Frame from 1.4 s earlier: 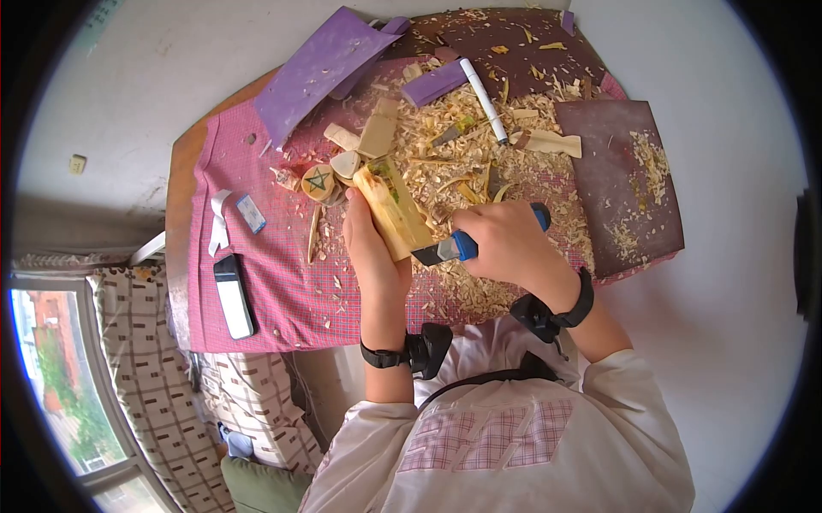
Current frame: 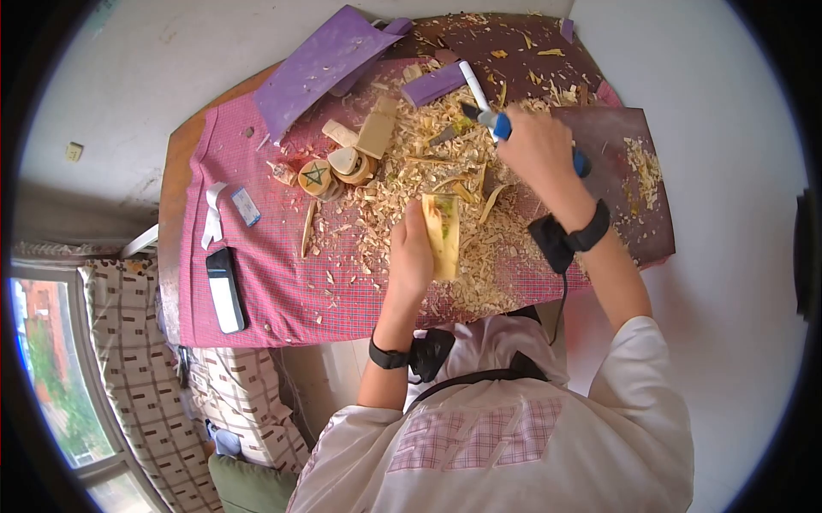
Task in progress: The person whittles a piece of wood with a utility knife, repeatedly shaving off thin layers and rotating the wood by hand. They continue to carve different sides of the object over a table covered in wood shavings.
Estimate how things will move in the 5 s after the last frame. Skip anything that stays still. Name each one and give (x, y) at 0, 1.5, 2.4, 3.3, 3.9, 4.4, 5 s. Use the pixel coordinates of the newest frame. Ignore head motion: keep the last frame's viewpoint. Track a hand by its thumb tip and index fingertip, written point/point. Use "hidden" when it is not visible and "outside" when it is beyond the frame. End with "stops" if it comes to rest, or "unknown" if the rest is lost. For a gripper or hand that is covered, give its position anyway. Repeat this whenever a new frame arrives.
pale cylindrical piece of wood: (441, 236) (451, 220) (410, 202) (432, 222) (425, 216) (430, 220) (416, 202)
blue and black utility knife: (527, 139) (502, 173) (493, 223) (531, 154) (502, 245) (505, 212) (485, 169)
left hand: (404, 197)/(438, 211) (428, 187)/(452, 199) (388, 175)/(414, 187) (407, 194)/(440, 207) (401, 189)/(419, 185) (405, 196)/(425, 198) (393, 180)/(416, 189)
right hand: (506, 133)/(511, 127) (484, 173)/(484, 154) (478, 224)/(475, 208) (499, 153)/(517, 151) (462, 274)/(488, 245) (455, 238)/(488, 215) (438, 172)/(474, 172)

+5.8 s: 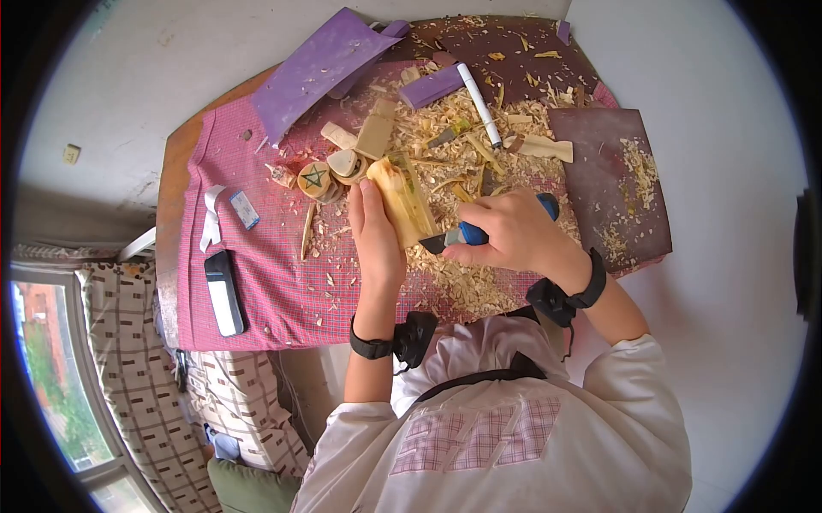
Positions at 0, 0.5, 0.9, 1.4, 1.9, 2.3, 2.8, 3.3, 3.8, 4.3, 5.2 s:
pale cylindrical piece of wood: (402, 201) (418, 211) (419, 211) (487, 244) (420, 210) (412, 210) (414, 212) (458, 255) (430, 213) (431, 227) (406, 208)
blue and black utility knife: (491, 226) (498, 231) (500, 220) (526, 136) (524, 158) (532, 184) (506, 208) (539, 143) (512, 175) (516, 202) (510, 217)
left hand: (362, 184)/(374, 171) (387, 187)/(405, 186) (392, 190)/(407, 200) (459, 218)/(469, 212) (382, 188)/(419, 172) (379, 182)/(416, 168) (386, 187)/(421, 178) (433, 209)/(457, 219) (402, 196)/(424, 190) (424, 197)/(433, 194) (389, 177)/(405, 172)
right hand: (447, 257)/(482, 229) (454, 266)/(493, 237) (456, 254)/(499, 229) (490, 131)/(516, 140) (482, 164)/(519, 167) (489, 184)/(510, 160) (470, 215)/(488, 213) (499, 124)/(523, 134) (483, 169)/(509, 179) (471, 201)/(502, 198) (468, 229)/(497, 213)

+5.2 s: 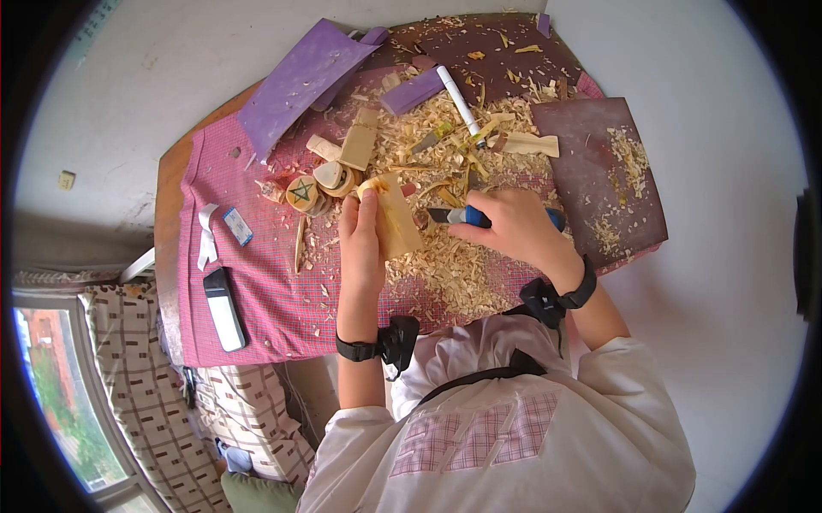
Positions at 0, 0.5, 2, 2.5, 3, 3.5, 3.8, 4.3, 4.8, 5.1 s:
pale cylindrical piece of wood: (390, 217) (396, 227) (371, 209) (405, 235) (398, 223) (386, 210) (393, 213) (403, 222) (389, 227) (394, 226)
blue and black utility knife: (496, 218) (470, 242) (448, 219) (494, 129) (494, 184) (500, 195) (485, 221) (476, 197) (482, 175) (492, 168)
left hand: (370, 188)/(387, 181) (359, 207)/(399, 201) (343, 180)/(379, 179) (379, 202)/(413, 207) (371, 190)/(407, 186) (352, 189)/(381, 164) (361, 189)/(397, 177) (380, 196)/(409, 191) (361, 193)/(395, 190) (368, 194)/(399, 190)
right hand: (453, 233)/(483, 215) (431, 273)/(456, 245) (401, 244)/(431, 222) (461, 118)/(492, 139) (448, 182)/(482, 183) (454, 196)/(490, 200) (443, 244)/(472, 223) (427, 216)/(458, 199) (449, 147)/(461, 170) (449, 172)/(486, 181)

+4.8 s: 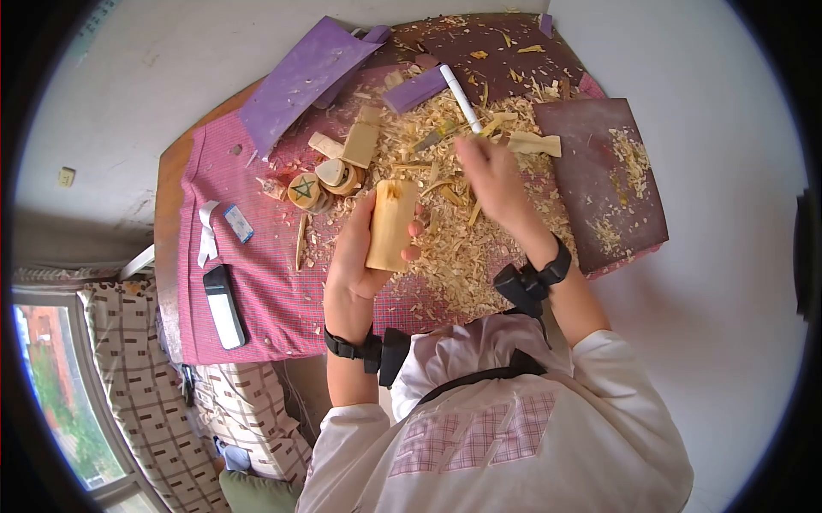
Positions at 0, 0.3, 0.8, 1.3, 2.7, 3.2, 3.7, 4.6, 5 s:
pale cylindrical piece of wood: (392, 224) (396, 223) (411, 228) (396, 206) (407, 213) (385, 293) (408, 220) (447, 278) (400, 208)
blue and black utility knife: (485, 173) (495, 166) (477, 211) (459, 181) (467, 200) (545, 129) (492, 195) (544, 98) (483, 166)
left hand: (364, 190)/(398, 188) (371, 191)/(402, 187) (381, 195)/(411, 196) (369, 178)/(398, 175) (357, 189)/(393, 171) (375, 244)/(407, 272) (376, 182)/(416, 183) (431, 227)/(470, 250) (358, 190)/(399, 169)
right hand: (452, 145)/(464, 168) (453, 170)/(489, 180) (432, 228)/(468, 215) (412, 200)/(447, 184) (414, 215)/(454, 205) (494, 113)/(526, 124) (439, 211)/(487, 201) (506, 78)/(524, 103) (447, 163)/(480, 186)

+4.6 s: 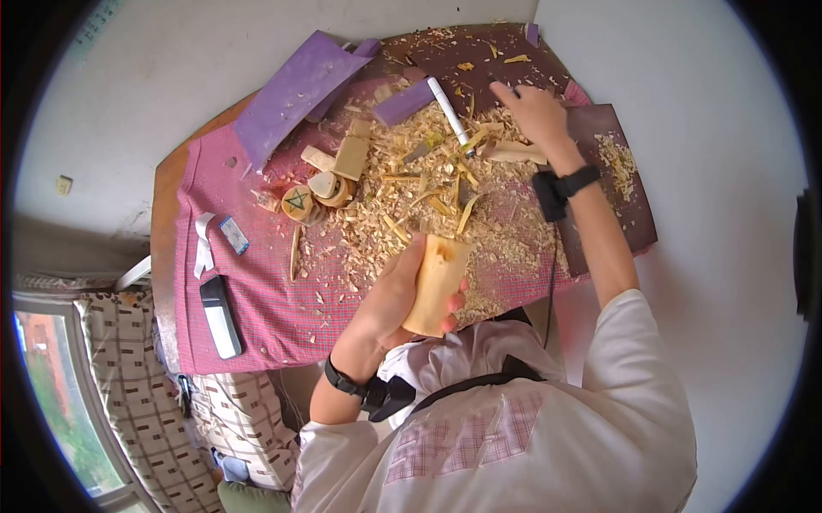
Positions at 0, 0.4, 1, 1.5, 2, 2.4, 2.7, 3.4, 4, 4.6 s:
pale cylindrical piece of wood: (435, 285) (390, 218) (408, 264) (363, 219) (383, 200) (387, 204) (390, 206) (388, 206) (390, 207) (377, 202)
blue and black utility knife: (528, 108) (468, 176) (457, 209) (486, 184) (469, 153) (465, 167) (464, 171) (456, 181) (446, 168) (425, 202)
left hand: (419, 236)/(457, 257) (349, 201)/(388, 181) (369, 220)/(421, 227) (364, 172)/(376, 185) (384, 165)/(396, 173) (372, 170)/(398, 181) (348, 173)/(399, 176) (349, 173)/(397, 177) (357, 173)/(402, 189) (349, 199)/(371, 183)
right hand: (490, 90)/(509, 113) (433, 174)/(467, 195) (409, 234)/(445, 209) (442, 155)/(459, 178) (446, 133)/(441, 144) (440, 154)/(434, 161) (439, 161)/(434, 172) (437, 161)/(433, 168) (428, 180)/(435, 171) (397, 209)/(425, 199)

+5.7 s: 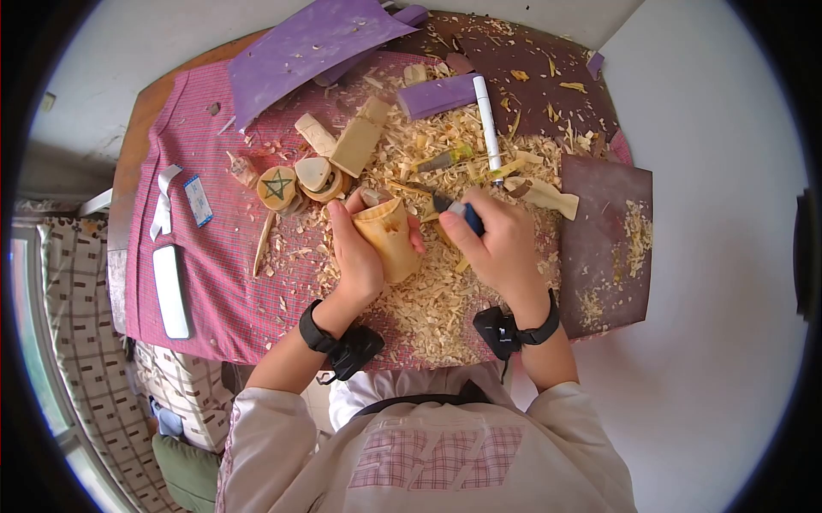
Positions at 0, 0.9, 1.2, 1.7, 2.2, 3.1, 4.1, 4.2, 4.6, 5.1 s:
pale cylindrical piece of wood: (388, 241) (393, 249) (391, 248) (399, 254) (399, 253) (393, 251) (385, 267) (373, 260) (376, 224) (464, 284)
blue and black utility knife: (474, 221) (457, 244) (454, 247) (469, 237) (468, 242) (491, 208) (520, 187) (576, 166) (460, 277) (534, 273)
left hand: (326, 195)/(394, 199) (334, 202)/(390, 208) (325, 204)/(384, 201) (348, 196)/(410, 225) (342, 201)/(397, 229) (342, 189)/(410, 234) (384, 191)/(411, 233) (386, 192)/(410, 237) (323, 187)/(378, 161) (435, 223)/(488, 254)
right hand: (440, 216)/(470, 218) (408, 251)/(444, 243) (405, 250)/(441, 240) (429, 239)/(461, 236) (425, 246)/(458, 236) (465, 195)/(485, 204) (485, 166)/(511, 187) (548, 143)/(560, 172) (415, 302)/(440, 274) (519, 238)/(501, 257)

